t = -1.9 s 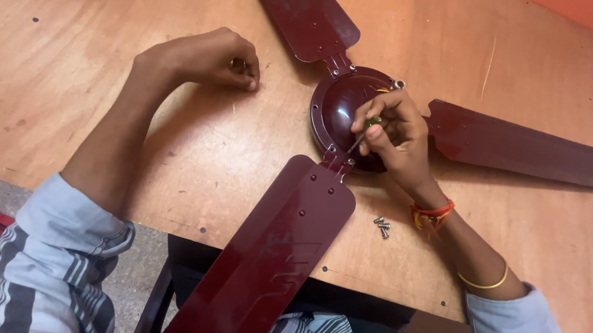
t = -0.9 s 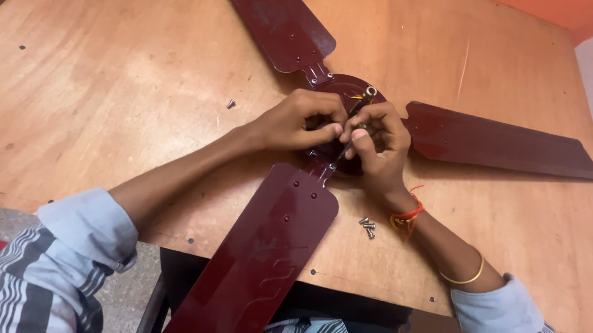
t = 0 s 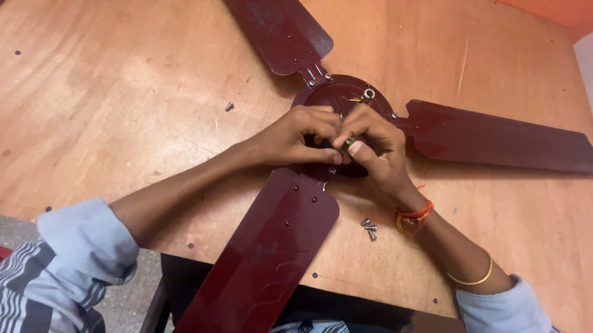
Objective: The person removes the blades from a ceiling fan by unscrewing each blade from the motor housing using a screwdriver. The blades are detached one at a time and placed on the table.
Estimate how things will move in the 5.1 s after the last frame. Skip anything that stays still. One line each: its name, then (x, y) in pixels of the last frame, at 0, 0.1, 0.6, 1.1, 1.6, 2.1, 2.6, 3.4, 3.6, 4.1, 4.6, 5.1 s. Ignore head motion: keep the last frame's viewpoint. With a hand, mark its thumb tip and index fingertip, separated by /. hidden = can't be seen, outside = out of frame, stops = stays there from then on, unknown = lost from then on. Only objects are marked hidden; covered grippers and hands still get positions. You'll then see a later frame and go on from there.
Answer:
right hand: (352, 143)/(340, 143) (352, 149)/(342, 142) (351, 141)/(349, 136) (347, 145)/(340, 142) (355, 163)/(344, 139) (351, 148)/(343, 145) (363, 155)/(348, 138) (349, 158)/(343, 150) (356, 152)/(343, 153) (351, 152)/(355, 137) (362, 150)/(352, 141) (356, 145)/(359, 135)

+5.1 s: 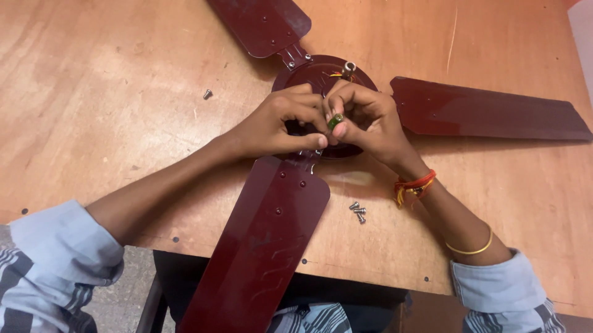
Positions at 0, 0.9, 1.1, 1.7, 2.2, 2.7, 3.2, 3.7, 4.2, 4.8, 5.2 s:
green-handled screwdriver: (334, 123) (334, 129) (335, 132) (336, 125) (335, 125) (336, 128) (330, 122) (331, 122) (328, 132) (331, 145) (328, 148)
maroon fan blade: (251, 256) (251, 256) (251, 256) (251, 256) (251, 256) (251, 256) (251, 256) (251, 256) (248, 264) stops
left hand: (324, 146)/(325, 140) (325, 151)/(319, 140) (325, 152)/(318, 140) (327, 147)/(325, 141) (325, 148)/(324, 140) (322, 146)/(327, 141) (324, 147)/(330, 139) (321, 137)/(313, 123) (286, 177)/(258, 190) (290, 169)/(271, 195) (289, 172)/(274, 196)
right hand: (334, 129)/(337, 119) (341, 137)/(336, 124) (329, 146)/(337, 124) (344, 131)/(327, 114) (339, 136)/(320, 110) (345, 128)/(321, 112) (340, 116)/(330, 105) (338, 123)/(323, 110) (346, 115)/(341, 120) (334, 145)/(322, 137) (325, 163)/(308, 149)

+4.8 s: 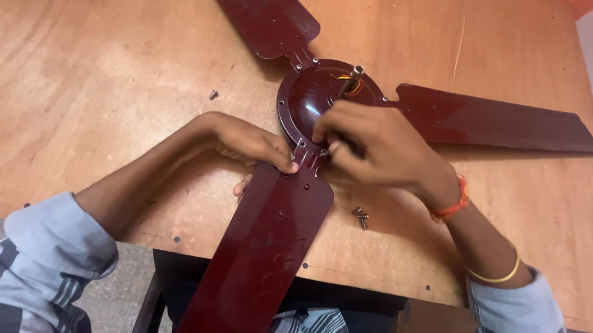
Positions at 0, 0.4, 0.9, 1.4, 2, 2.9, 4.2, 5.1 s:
green-handled screwdriver: (335, 146) (332, 149) (329, 152) (325, 155) hidden hidden hidden (328, 155)
maroon fan blade: (253, 259) (251, 261) (249, 264) (244, 265) stops
right hand: (339, 147)/(328, 138) (329, 164)/(313, 149) (322, 160)/(307, 150) (313, 170)/(321, 146) (330, 162)/(298, 152) (324, 168)/(312, 153) (323, 170)/(315, 157) (318, 175)/(317, 148)

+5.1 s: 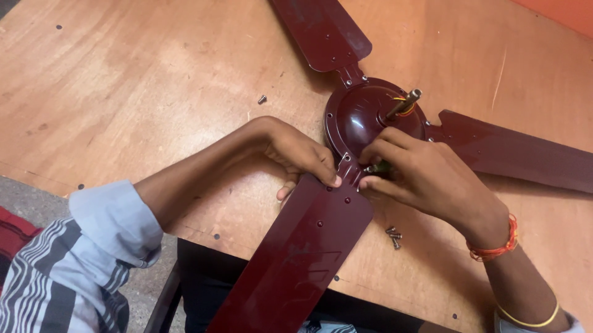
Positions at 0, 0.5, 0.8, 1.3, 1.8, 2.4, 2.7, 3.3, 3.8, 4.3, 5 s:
green-handled screwdriver: (376, 168) (374, 175) (373, 174) (374, 169) (381, 168) (300, 104) (259, 78) (259, 84) (326, 91) (430, 185) (436, 191)
maroon fan blade: (284, 267) (284, 267) (284, 268) (284, 267) (284, 267) (286, 270) (285, 269) (284, 270) (285, 270) (283, 266) (237, 227)
small silver screw: (365, 170) (365, 170) (365, 170) (364, 170) (368, 172) (290, 114) (257, 92) stops
left hand: (339, 185)/(315, 204) (339, 184)/(317, 206) (339, 184)/(313, 204) (339, 185)/(314, 205) (340, 184)/(321, 207) (339, 186)/(328, 198) (338, 186)/(322, 204) (338, 189)/(319, 207) (338, 187)/(322, 204) (335, 185)/(326, 203) (272, 110)/(272, 132)
right hand: (364, 186)/(366, 160) (372, 183)/(370, 167) (370, 188)/(367, 169) (364, 184)/(364, 163) (372, 185)/(374, 164) (296, 112)/(291, 104) (259, 91)/(256, 81) (267, 84)/(255, 87) (308, 99)/(305, 86) (408, 178)/(405, 168) (413, 181)/(413, 173)

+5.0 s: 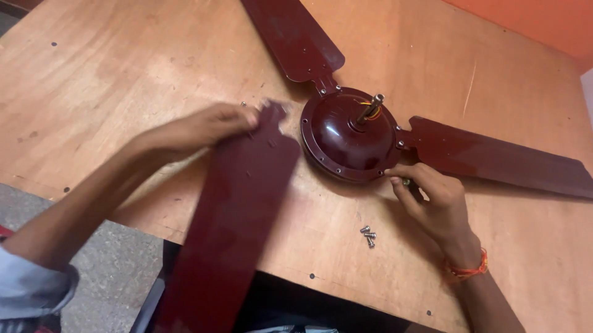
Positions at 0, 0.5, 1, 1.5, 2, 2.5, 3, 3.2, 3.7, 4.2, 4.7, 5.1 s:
green-handled screwdriver: (411, 187) (406, 190) (401, 186) (398, 184) (438, 144) (450, 121) (445, 123) (443, 121) (437, 115) (433, 127) (437, 128) (443, 119)
maroon fan blade: (226, 231) (145, 140) (166, 111) (169, 102) (162, 110) stops
left hand: (255, 119)/(257, 140) (201, 16)/(197, 28) (206, 3)/outside (219, 2)/outside (370, 58)/(375, 56) (442, 96)/(439, 98) (435, 121)/(424, 110) (425, 113)/(426, 108) (444, 113)/(449, 110) (446, 126)/(436, 102) (447, 116)/(449, 114) (443, 123)/(436, 106)
right hand: (390, 179)/(389, 171) (386, 185)/(385, 176) (388, 184)/(382, 173) (380, 186)/(381, 174) (428, 145)/(433, 132) (450, 118)/(450, 111) (449, 117)/(448, 111) (441, 118)/(442, 113) (433, 120)/(438, 117) (428, 127)/(434, 118) (433, 127)/(426, 127) (421, 133)/(432, 127)

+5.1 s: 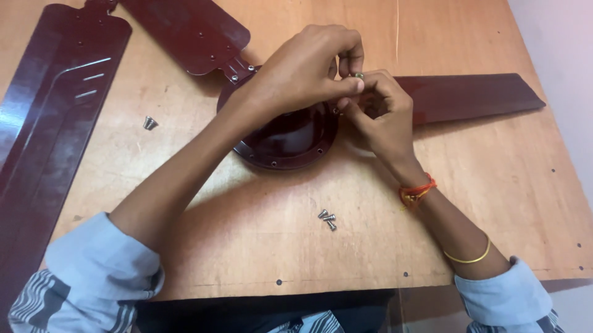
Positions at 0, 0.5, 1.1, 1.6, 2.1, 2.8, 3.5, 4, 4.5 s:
green-handled screwdriver: (357, 80) (355, 80) (357, 79) (356, 81) (359, 82) (382, 73) (369, 81) (361, 82) (355, 85)
small silver screw: (336, 110) (336, 110) (336, 110) (336, 110) (336, 110) (324, 90) (306, 62) (131, 113) (142, 117)
left hand: (356, 85)/(345, 68) (349, 76)/(354, 69) (351, 79)/(360, 70) (356, 90)/(352, 67) (359, 89)/(343, 67) (332, 100)/(318, 100) (294, 68)/(288, 52) (119, 118)/(118, 108) (131, 125)/(128, 114)
right hand: (341, 99)/(351, 91) (343, 96)/(349, 96) (344, 97)/(342, 91) (342, 98)/(342, 91) (347, 96)/(347, 94) (368, 85)/(367, 76) (360, 93)/(356, 86) (350, 93)/(348, 88) (346, 96)/(344, 88)

